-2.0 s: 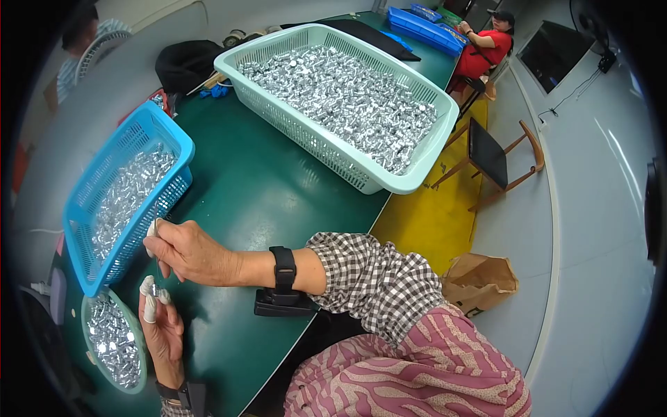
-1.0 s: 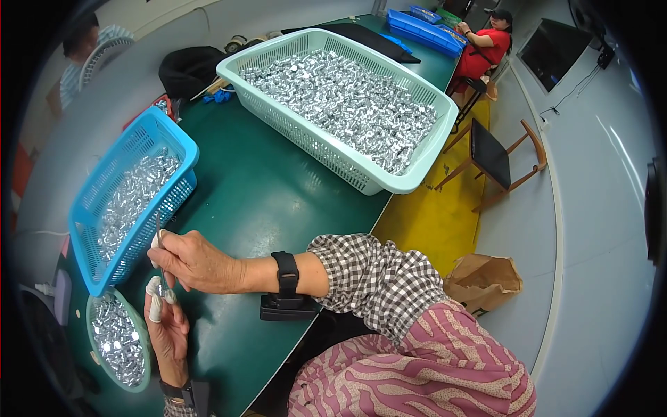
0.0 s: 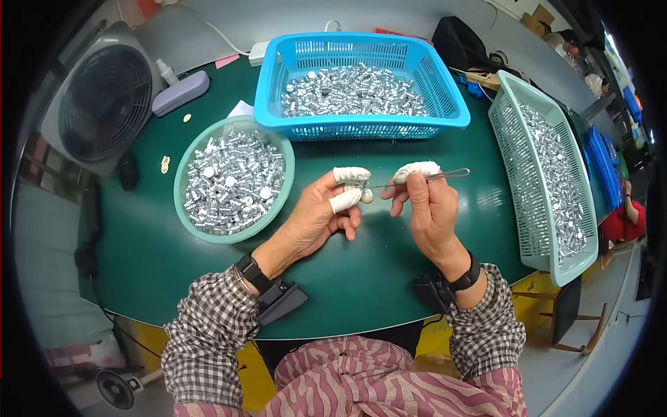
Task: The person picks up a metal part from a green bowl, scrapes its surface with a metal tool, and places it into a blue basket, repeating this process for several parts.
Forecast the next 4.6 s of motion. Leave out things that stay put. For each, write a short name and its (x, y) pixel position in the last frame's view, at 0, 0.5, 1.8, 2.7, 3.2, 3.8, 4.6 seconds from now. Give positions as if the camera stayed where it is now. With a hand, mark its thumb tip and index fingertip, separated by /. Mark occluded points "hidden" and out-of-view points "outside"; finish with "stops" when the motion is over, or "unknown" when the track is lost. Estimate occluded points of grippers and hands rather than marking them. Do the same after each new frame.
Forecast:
thin metal scraping tool with looped end: (419, 179) (410, 183) (396, 183) (403, 188) (397, 189) (396, 185) (394, 179)
right hand: (410, 178)/(395, 181) (397, 182)/(388, 192) (380, 182)/(380, 185) (386, 184)/(382, 182) (381, 187)/(378, 183) (379, 186)/(375, 184) (383, 181)/(379, 184)

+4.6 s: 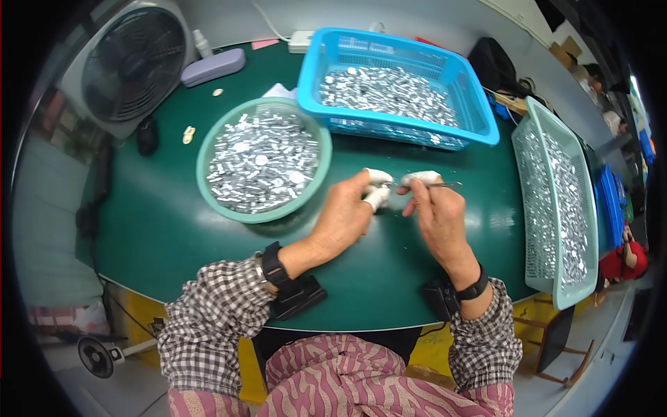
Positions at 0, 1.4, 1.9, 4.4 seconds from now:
thin metal scraping tool with looped end: (425, 186) (452, 174) (426, 177) (428, 198)
small silver metal part: (382, 187) (397, 175) (381, 187) (378, 185)
left hand: (383, 196)/(387, 188) (404, 190)/(391, 171) (392, 199)/(384, 186) (383, 196)/(384, 179)
right hand: (415, 186)/(409, 188) (437, 172)/(414, 173) (402, 184)/(397, 175) (407, 194)/(406, 186)

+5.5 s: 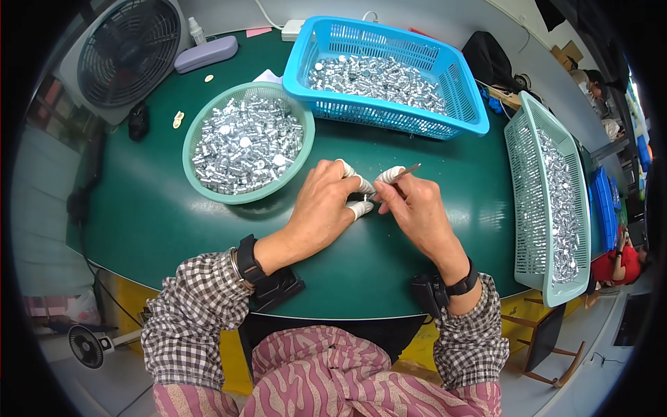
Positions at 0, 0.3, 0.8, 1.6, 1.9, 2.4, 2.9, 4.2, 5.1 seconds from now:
thin metal scraping tool with looped end: (396, 178) (390, 183) (389, 176) (410, 196) (407, 200) (406, 193) (394, 201) (382, 191) hidden
small silver metal part: (365, 198) (361, 200) (364, 196) (355, 177) (353, 174) (364, 175) (364, 177) (348, 167) (331, 169)
left hand: (364, 203)/(362, 189) (360, 209)/(354, 197) (358, 207)/(355, 190) (358, 189)/(357, 171) (356, 184)/(356, 167) (362, 187)/(363, 166) (362, 185)/(367, 165) (350, 179)/(350, 147) (333, 182)/(341, 158)
right hand: (380, 186)/(383, 189) (375, 189)/(381, 197) (371, 189)/(385, 195) (383, 186)/(388, 186) (381, 190)/(386, 188) (376, 191)/(377, 189) (374, 188)/(382, 188) (370, 182)/(364, 164) (355, 176)/(368, 173)

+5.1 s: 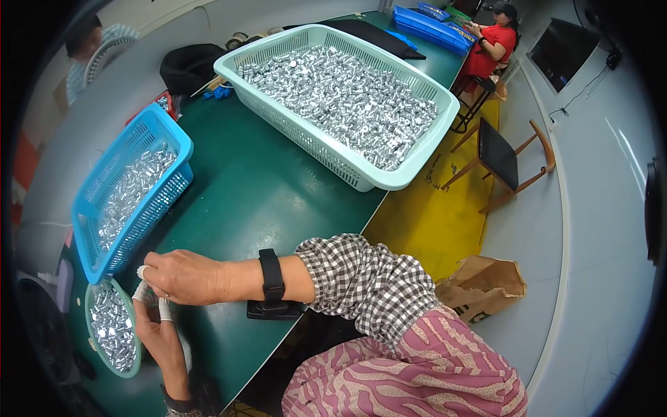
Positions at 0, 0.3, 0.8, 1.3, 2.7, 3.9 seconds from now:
small silver metal part: (152, 297) (147, 290) (152, 279) (157, 268) (165, 261) (157, 259)
left hand: (161, 302)/(150, 283) (154, 295)/(141, 277) (157, 280)/(147, 262) (164, 270)/(152, 260) (170, 267)/(164, 257) (165, 266)/(158, 259)
right hand: (157, 290)/(159, 281) (159, 287)/(160, 279) (155, 281)/(155, 272) (163, 262)/(166, 259) (166, 255)/(173, 252) (163, 254)/(165, 253)

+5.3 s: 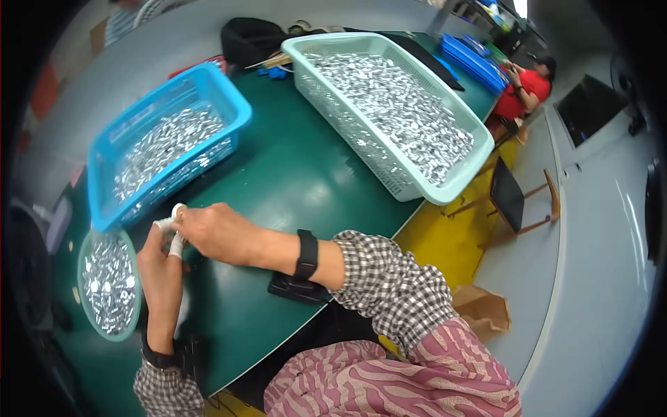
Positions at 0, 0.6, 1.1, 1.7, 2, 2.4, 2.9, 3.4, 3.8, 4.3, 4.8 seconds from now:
thin metal scraping tool with looped end: hidden hidden (210, 186) (206, 212) (206, 216) (203, 223) (207, 198) (205, 204) (200, 201) (176, 214) hidden
small silver metal part: hidden hidden (179, 226) (180, 225) (183, 224) (184, 225) (185, 225) (187, 227) (185, 229) (168, 234) (161, 224)
left hand: (178, 240)/(178, 227) (185, 235)/(180, 224) (186, 232)/(179, 222) (170, 224)/(182, 214) (171, 224)/(183, 214) (171, 222)/(182, 216) (178, 222)/(188, 220) (181, 224)/(190, 220) (179, 225)/(189, 222) (161, 227)/(173, 223) (147, 217)/(157, 213)
right hand: (185, 232)/(178, 225) (184, 229)/(184, 224) (199, 187)/(201, 195) (192, 217)/(188, 217) (193, 224)/(189, 220) (191, 228)/(186, 223) (192, 208)/(192, 216) (189, 207)/(192, 215) (186, 208)/(190, 216) (179, 218)/(180, 212) (172, 215)/(177, 210)

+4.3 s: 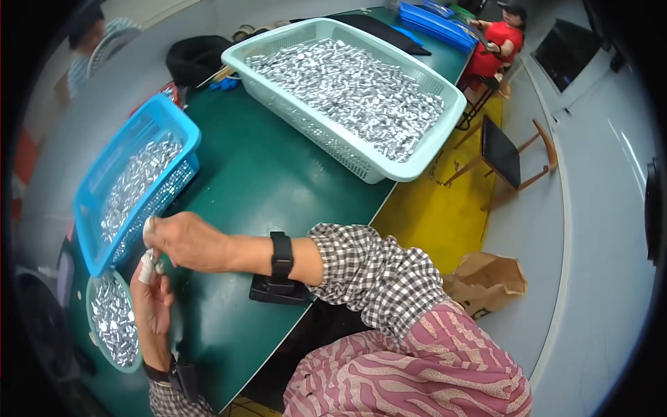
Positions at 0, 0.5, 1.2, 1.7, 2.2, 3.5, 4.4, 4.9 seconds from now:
thin metal scraping tool with looped end: (153, 245) hidden hidden hidden (175, 184) (179, 194) (177, 228) (176, 233)
small silver metal part: (155, 264) (148, 256) (139, 246) hidden hidden (152, 244) (165, 243) (164, 243)
left hand: (147, 259)/(158, 252) (135, 252)/(144, 246) (128, 246)/(137, 242) (172, 262)/(168, 255) (175, 280)/(168, 277) (148, 250)/(155, 234) (172, 250)/(170, 234) (171, 251)/(166, 236)
right hand: (156, 248)/(157, 243) (152, 246)/(155, 241) (147, 202)/(152, 201) (172, 197)/(173, 202) (162, 193)/(164, 203) (168, 194)/(171, 203) (165, 237)/(168, 237) (166, 239)/(167, 237)

